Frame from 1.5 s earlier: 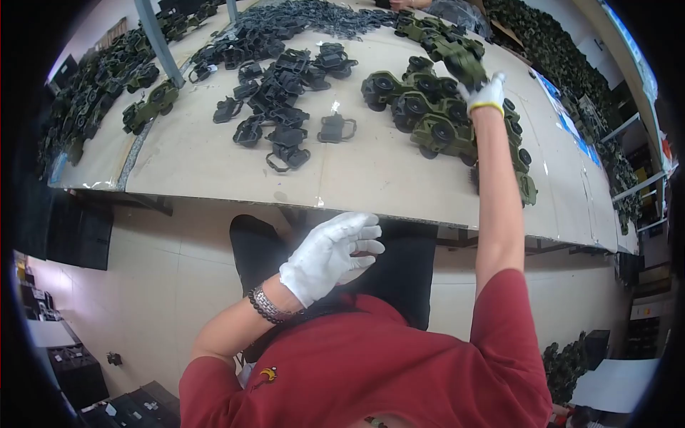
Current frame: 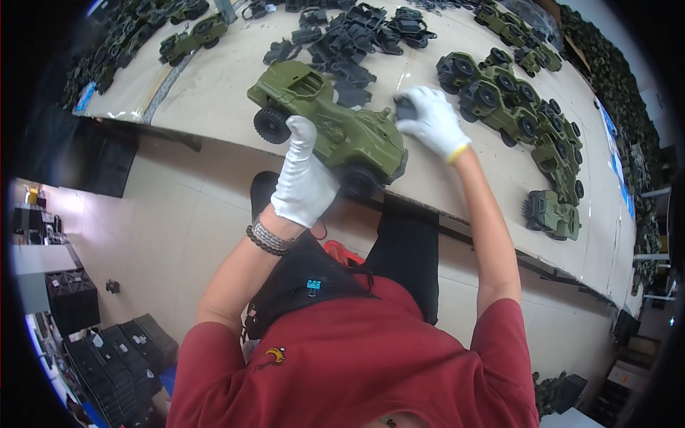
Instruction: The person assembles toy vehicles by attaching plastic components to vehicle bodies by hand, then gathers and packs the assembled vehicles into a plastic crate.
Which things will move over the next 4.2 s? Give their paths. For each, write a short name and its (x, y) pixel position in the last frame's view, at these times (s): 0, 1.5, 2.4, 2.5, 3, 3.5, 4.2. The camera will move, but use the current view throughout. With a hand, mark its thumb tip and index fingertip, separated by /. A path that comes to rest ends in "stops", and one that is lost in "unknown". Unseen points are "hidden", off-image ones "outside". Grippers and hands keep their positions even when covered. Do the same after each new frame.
green toy jeep with black wheels: (326, 123) (340, 160) (348, 149) (346, 146) (367, 148) (490, 115) (540, 75)
dark grey plastic seat part: (406, 108) (449, 154) (411, 187) (409, 187) (437, 190) hidden hidden
left hand: (291, 115)/(335, 93) (336, 164)/(349, 137) (360, 148)/(365, 135) (363, 151)/(365, 136) (362, 124)/(400, 132) (473, 153)/(478, 167) (436, 196)/(439, 197)
right hand: (399, 125)/(400, 98) (433, 157)/(465, 128) (390, 210)/(410, 156) (388, 217)/(410, 157) (397, 249)/(449, 135) (577, 152)/(554, 124) (512, 137)/(514, 110)

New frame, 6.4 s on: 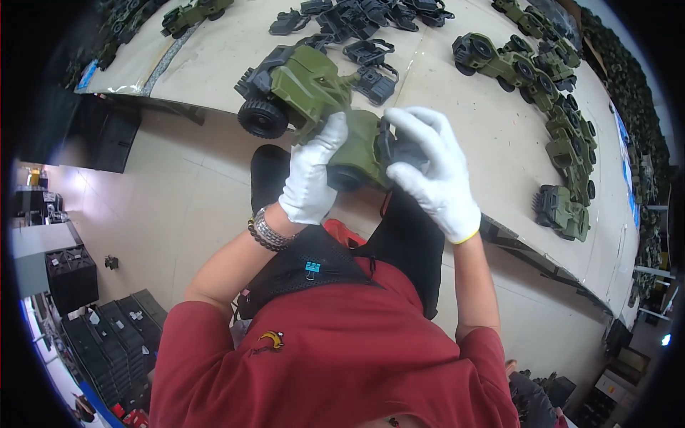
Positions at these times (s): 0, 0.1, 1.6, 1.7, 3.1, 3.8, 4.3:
green toy jeep with black wheels: (319, 118) (321, 118) (485, 112) (507, 103) (592, 120) stops
green toy jeep with black wheels: (563, 212) (563, 212) (563, 212) (563, 212) (546, 179) (281, 130) (328, 128)
dark grey plastic seat part: (376, 83) (376, 83) (376, 83) (376, 83) (376, 83) (373, 77) (476, 126)
dark grey plastic seat part: (367, 51) (367, 51) (367, 51) (367, 51) (367, 51) (367, 51) (447, 111)
left hand: (329, 110)/(342, 98) (334, 111)/(347, 98) (497, 176)/(485, 191) (497, 188)/(485, 197) (475, 210)/(471, 214) (290, 116)/(299, 103) (335, 116)/(348, 110)
right hand: (398, 167)/(399, 112) (395, 173)/(393, 121) (586, 163)/(563, 143) (597, 164)/(576, 141) (550, 210)/(567, 215) (375, 92)/(388, 72) (471, 139)/(476, 118)

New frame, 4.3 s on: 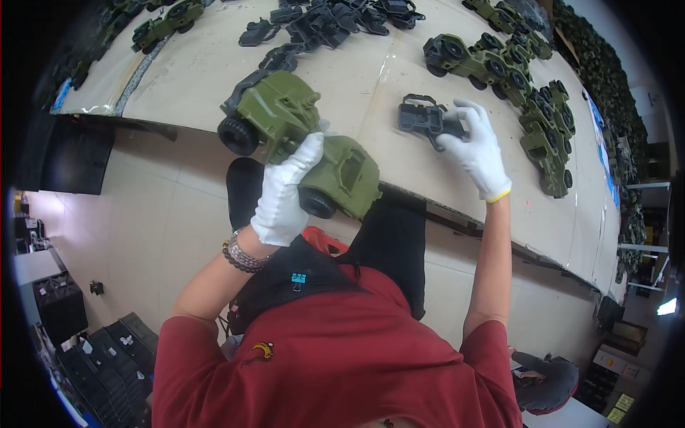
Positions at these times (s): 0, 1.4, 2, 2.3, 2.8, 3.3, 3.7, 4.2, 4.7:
green toy jeep with black wheels: (302, 144) (337, 121) (345, 121) (358, 107) (445, 133) (568, 69) hidden hidden hidden
green toy jeep with black wheels: (462, 59) (462, 59) (462, 59) (462, 59) (462, 59) (462, 59) (458, 60) (375, 105) (351, 112)
dark grey plastic seat part: (449, 128) (420, 180) (424, 183) (435, 175) hidden hidden hidden hidden hidden
dark grey plastic seat part: (420, 116) (426, 112) (426, 112) (426, 112) (426, 112) (426, 112) (426, 112) (478, 161) (474, 143)
left hand: (309, 133)/(321, 124) (357, 134)/(352, 108) (371, 139)/(366, 110) (375, 132)/(376, 105) (433, 107)/(464, 139) (462, 91)/(462, 46) (447, 56)/(442, 39) (330, 95)/(344, 72) (302, 137)/(300, 119)
right hand: (445, 141)/(449, 120) (403, 204)/(411, 146) (414, 216)/(420, 159) (416, 213)/(426, 154) (487, 184)/(505, 136) (597, 102)/(581, 97) (495, 66)/(497, 56) (488, 150)/(492, 142) (459, 150)/(470, 122)

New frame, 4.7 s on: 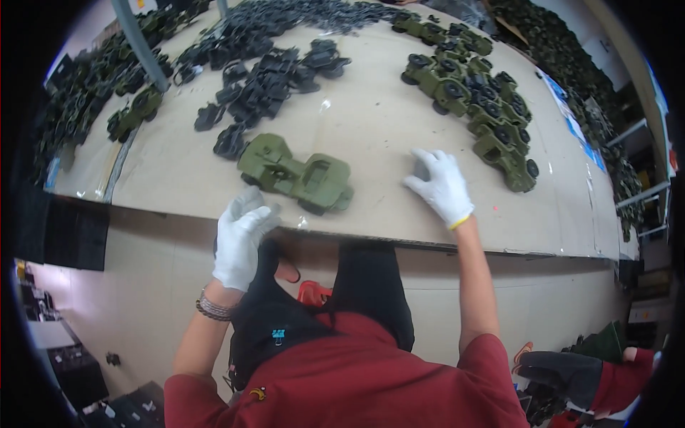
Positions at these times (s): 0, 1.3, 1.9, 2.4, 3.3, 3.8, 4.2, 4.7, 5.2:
green toy jeep with black wheels: (295, 175) (281, 175) (269, 181) (352, 205) (430, 93) (446, 70) stops
green toy jeep with black wheels: (436, 83) (436, 83) (436, 83) (436, 83) (437, 82) (388, 104) (228, 161) (254, 211) (270, 179)
dark grey plastic seat part: (422, 169) (358, 212) (332, 229) hidden hidden hidden hidden hidden hidden
dark grey plastic seat part: hidden hidden hidden hidden hidden hidden (328, 63) (334, 62) (391, 124)
left hand: (258, 208)/(255, 191) (320, 196)/(310, 165) (288, 183)/(301, 165) (361, 201)/(371, 201) (392, 55)/(378, 64) (384, 119)/(391, 121) (217, 148)/(242, 135) (251, 204)/(266, 183) (264, 168)/(285, 151)
right hand: (408, 180)/(413, 150) (329, 244)/(355, 170) (317, 270)/(341, 169) (378, 228)/(411, 177) (440, 104)/(457, 86) (413, 143)/(424, 117) (357, 110)/(362, 81) (338, 73)/(354, 64) (386, 131)/(391, 105)

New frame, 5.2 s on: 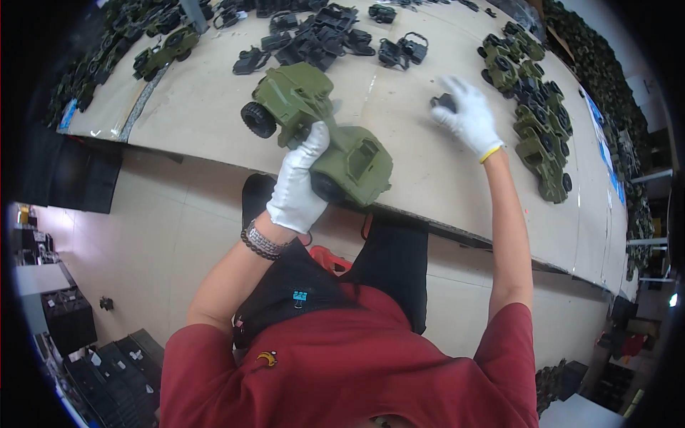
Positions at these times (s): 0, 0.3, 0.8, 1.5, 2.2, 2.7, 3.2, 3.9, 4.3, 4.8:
green toy jeep with black wheels: (318, 134) (330, 136) (347, 135) (464, 121) (518, 135) (493, 60) (490, 26) (482, 18) stops
green toy jeep with black wheels: hidden hidden hidden (543, 120) (543, 120) (543, 120) (543, 120) (543, 120) (541, 127) (463, 87)
green toy jeep with black wheels: (544, 169) (544, 169) (544, 169) (544, 169) (544, 169) (538, 166) (539, 172) (537, 175) (534, 175) (496, 168)
dark grey plastic seat part: (444, 105) (446, 122) (406, 189) (517, 146) (561, 143) hidden hidden hidden hidden hidden
left hand: (316, 120)/(336, 108) (338, 127)/(347, 112) (373, 154)/(371, 135) (450, 94)/(474, 127) (494, 108)/(514, 138) (487, 41)/(502, 60) (539, 66)/(524, 60) (496, 42)/(501, 33) (541, 126)/(529, 109) (462, 90)/(440, 75)
right hand: (436, 111)/(444, 87) (429, 140)/(435, 104) (374, 229)/(402, 140) (465, 163)/(505, 137) (517, 165)/(548, 143) (542, 189)/(558, 176) (544, 190)/(557, 182) (542, 191)/(557, 184) (543, 191)/(556, 184) (569, 138)/(573, 133)

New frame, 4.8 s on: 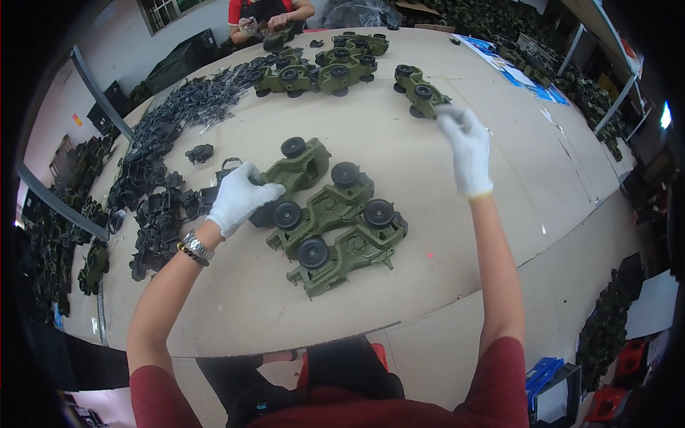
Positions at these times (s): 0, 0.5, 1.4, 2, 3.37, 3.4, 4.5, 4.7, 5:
green toy jeep with black wheels: (287, 180) (216, 192) (147, 220) (147, 338) (203, 339) (204, 337) (191, 352) (188, 353) (183, 353)
green toy jeep with black wheels: (324, 212) (324, 212) (264, 240) (249, 232) stops
dark grey plastic seat part: (214, 200) (214, 200) (214, 200) (214, 200) (206, 329) (208, 328) (238, 341) (211, 377) (212, 380)
left hand: (281, 190)/(260, 187) (212, 224)/(197, 214) (178, 256)/(138, 253) (137, 368)/(155, 337) (203, 381)/(188, 347) (208, 379)/(191, 346) (183, 353)/(187, 331) (187, 358)/(191, 334) (186, 358)/(183, 331)
right hand: (429, 132)/(437, 115) (416, 95)/(441, 94) (295, 219)/(259, 182) (270, 189)/(269, 178) (216, 319)/(214, 289) (218, 319)/(217, 288) (252, 347)/(231, 318) (227, 383)/(206, 349) (228, 389)/(209, 348)

